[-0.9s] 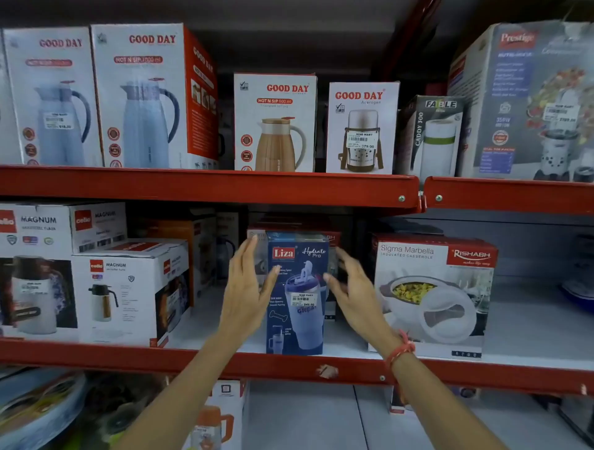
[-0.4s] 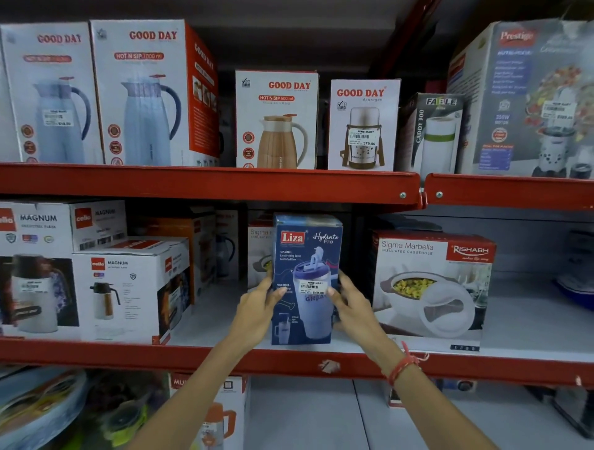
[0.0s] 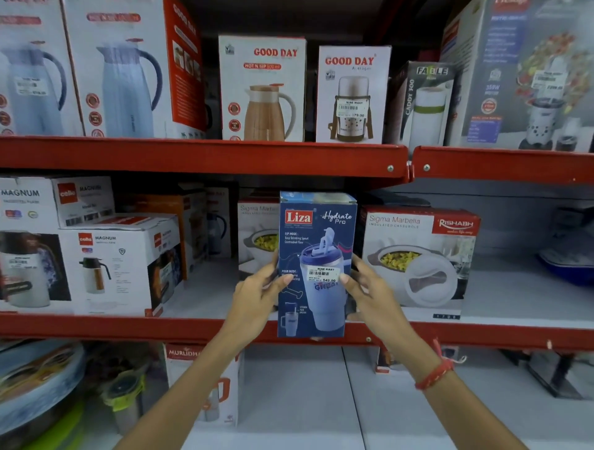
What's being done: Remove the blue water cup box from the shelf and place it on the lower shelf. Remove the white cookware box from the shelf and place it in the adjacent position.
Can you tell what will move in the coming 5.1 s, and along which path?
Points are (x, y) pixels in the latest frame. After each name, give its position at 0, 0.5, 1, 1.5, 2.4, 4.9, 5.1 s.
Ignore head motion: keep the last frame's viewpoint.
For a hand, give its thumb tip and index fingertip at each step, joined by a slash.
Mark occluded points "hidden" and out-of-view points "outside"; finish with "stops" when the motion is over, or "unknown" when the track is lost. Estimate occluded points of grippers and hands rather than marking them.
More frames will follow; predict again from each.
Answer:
blue Liza water cup box: (315, 265) (359, 296) (359, 403) (347, 432) (351, 415) stops
white Rishabh casserole box: (415, 264) (415, 264) (415, 264) (415, 264) (415, 264) (350, 269) (319, 259)
left hand: (291, 277)/(291, 257) (319, 334)/(309, 294) (326, 441)/(324, 403) outside/(320, 446) (324, 402)/(316, 373) (278, 326)/(269, 293) (259, 297)/(242, 271)
right hand: (341, 274)/(343, 247) (389, 329)/(392, 293) (392, 440)/(389, 401) outside/(375, 442) (414, 386)/(404, 365) (416, 322)/(433, 272) (374, 295)/(393, 255)

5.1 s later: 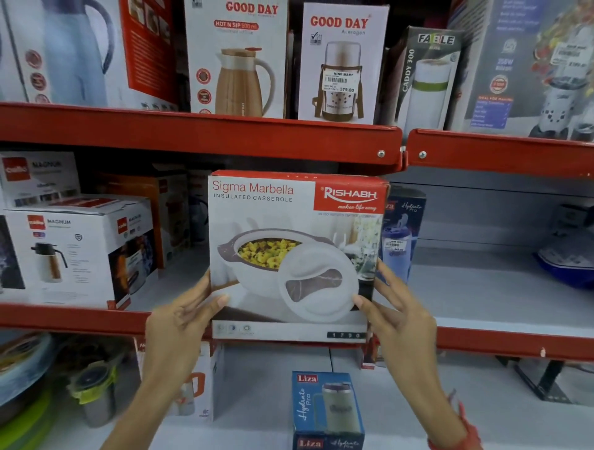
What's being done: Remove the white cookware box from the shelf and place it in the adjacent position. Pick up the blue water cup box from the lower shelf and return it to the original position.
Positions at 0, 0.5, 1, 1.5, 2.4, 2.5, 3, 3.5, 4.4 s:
blue Liza water cup box: (327, 419) (327, 419) (327, 419) (327, 419) (326, 443) (328, 448) (357, 392) (411, 287) (418, 258)
white Rishabh casserole box: (294, 258) (265, 253) stops
left hand: (226, 298)/(210, 267) (212, 285)/(197, 263) (210, 290)/(197, 271) (216, 301)/(203, 273) outside/(305, 431) outside/(304, 432) (319, 389)/(316, 353) (367, 262)/(377, 247) (395, 253)/(385, 235)
right hand: (355, 300)/(379, 256) (311, 290)/(329, 257) (308, 293)/(326, 262) (321, 308)/(337, 280) outside/(351, 412) outside/(354, 411) (391, 396)/(379, 354) (452, 281)/(439, 241) (446, 256)/(445, 235)

